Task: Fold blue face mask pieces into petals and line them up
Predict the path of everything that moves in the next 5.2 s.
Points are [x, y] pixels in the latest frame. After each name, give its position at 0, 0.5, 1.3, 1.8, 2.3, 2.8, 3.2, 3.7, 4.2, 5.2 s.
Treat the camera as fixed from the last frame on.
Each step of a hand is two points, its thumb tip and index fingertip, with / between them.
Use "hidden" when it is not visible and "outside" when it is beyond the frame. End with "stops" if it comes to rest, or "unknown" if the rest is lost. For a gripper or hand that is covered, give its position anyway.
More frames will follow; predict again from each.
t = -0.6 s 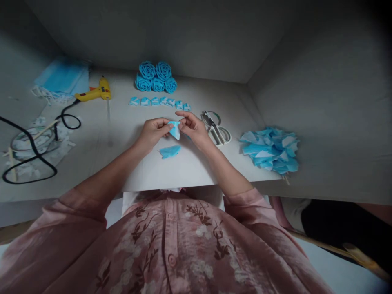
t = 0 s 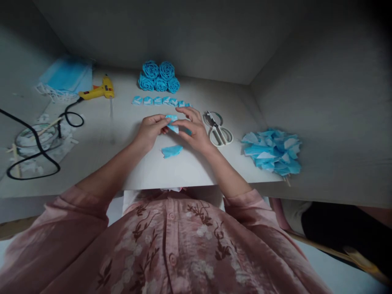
right hand: [177, 130]/[170, 125] [176, 127]/[175, 127] [173, 131]/[172, 124] [175, 127]/[174, 128] [177, 124]/[179, 114] [177, 123]/[177, 109] [179, 123]/[178, 110] [178, 122]/[176, 123] [182, 125]/[179, 122] [216, 119]/[211, 119]

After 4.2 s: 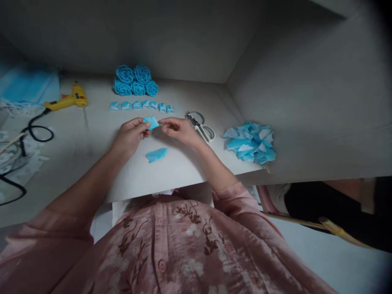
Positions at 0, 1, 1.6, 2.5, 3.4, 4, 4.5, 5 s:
blue and white face mask piece: [151, 123] [152, 123] [155, 127] [159, 132] [158, 132] [158, 131] [159, 134] [156, 123]
left hand: [152, 125]/[148, 126] [152, 124]/[147, 127] [156, 129]/[152, 132] [158, 133]/[154, 135] [159, 133]/[155, 136] [160, 132]/[154, 135] [161, 135]/[155, 137] [160, 130]/[155, 132]
right hand: [163, 127]/[161, 125] [198, 118]/[193, 119] [199, 115]/[198, 116] [170, 128]/[166, 132] [166, 134]/[163, 136] [167, 134]/[158, 133] [163, 129]/[155, 119] [159, 123]/[155, 110]

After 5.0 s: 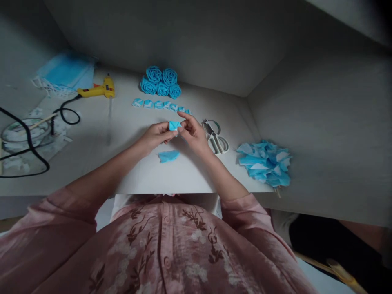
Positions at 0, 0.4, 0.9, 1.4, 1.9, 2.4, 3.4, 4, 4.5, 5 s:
right hand: [178, 126]/[176, 113] [177, 130]/[175, 117] [183, 124]/[178, 114] [182, 126]/[181, 113] [187, 122]/[184, 117] [178, 130]/[176, 133] [177, 132]/[177, 135] [180, 129]/[179, 133] [178, 128]/[178, 116] [179, 128]/[177, 118]

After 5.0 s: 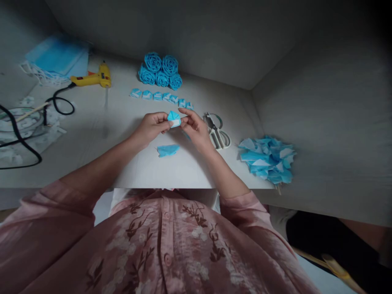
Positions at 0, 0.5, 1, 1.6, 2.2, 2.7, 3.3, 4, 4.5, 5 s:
right hand: [179, 121]/[177, 110] [179, 121]/[178, 109] [179, 120]/[177, 109] [179, 120]/[177, 110] [177, 123]/[175, 124] [177, 124]/[174, 127] [177, 123]/[174, 126] [184, 118]/[180, 119] [179, 122]/[177, 113] [176, 123]/[179, 126]

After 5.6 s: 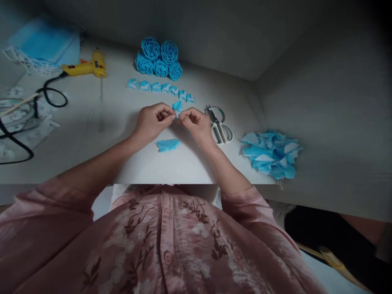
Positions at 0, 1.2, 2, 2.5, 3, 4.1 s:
blue and white face mask piece: [178, 109] [179, 115] [178, 115] [177, 111] [176, 112] [178, 116]

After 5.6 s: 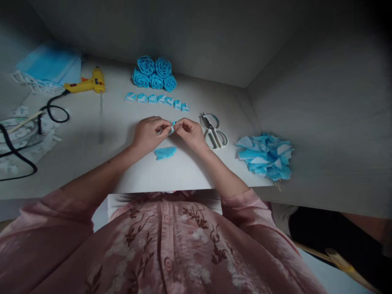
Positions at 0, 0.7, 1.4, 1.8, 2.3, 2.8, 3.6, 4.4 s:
left hand: [168, 129]/[170, 132] [166, 127]/[169, 130] [165, 128]/[168, 129] [168, 125]/[167, 127] [165, 114]/[164, 120] [165, 114]/[165, 118] [169, 126]/[164, 128] [165, 121]/[163, 124]
right hand: [171, 126]/[175, 130] [171, 124]/[172, 129] [170, 126]/[173, 130] [171, 124]/[173, 129] [174, 121]/[174, 125] [177, 118]/[177, 123] [171, 126]/[177, 133] [175, 124]/[176, 129]

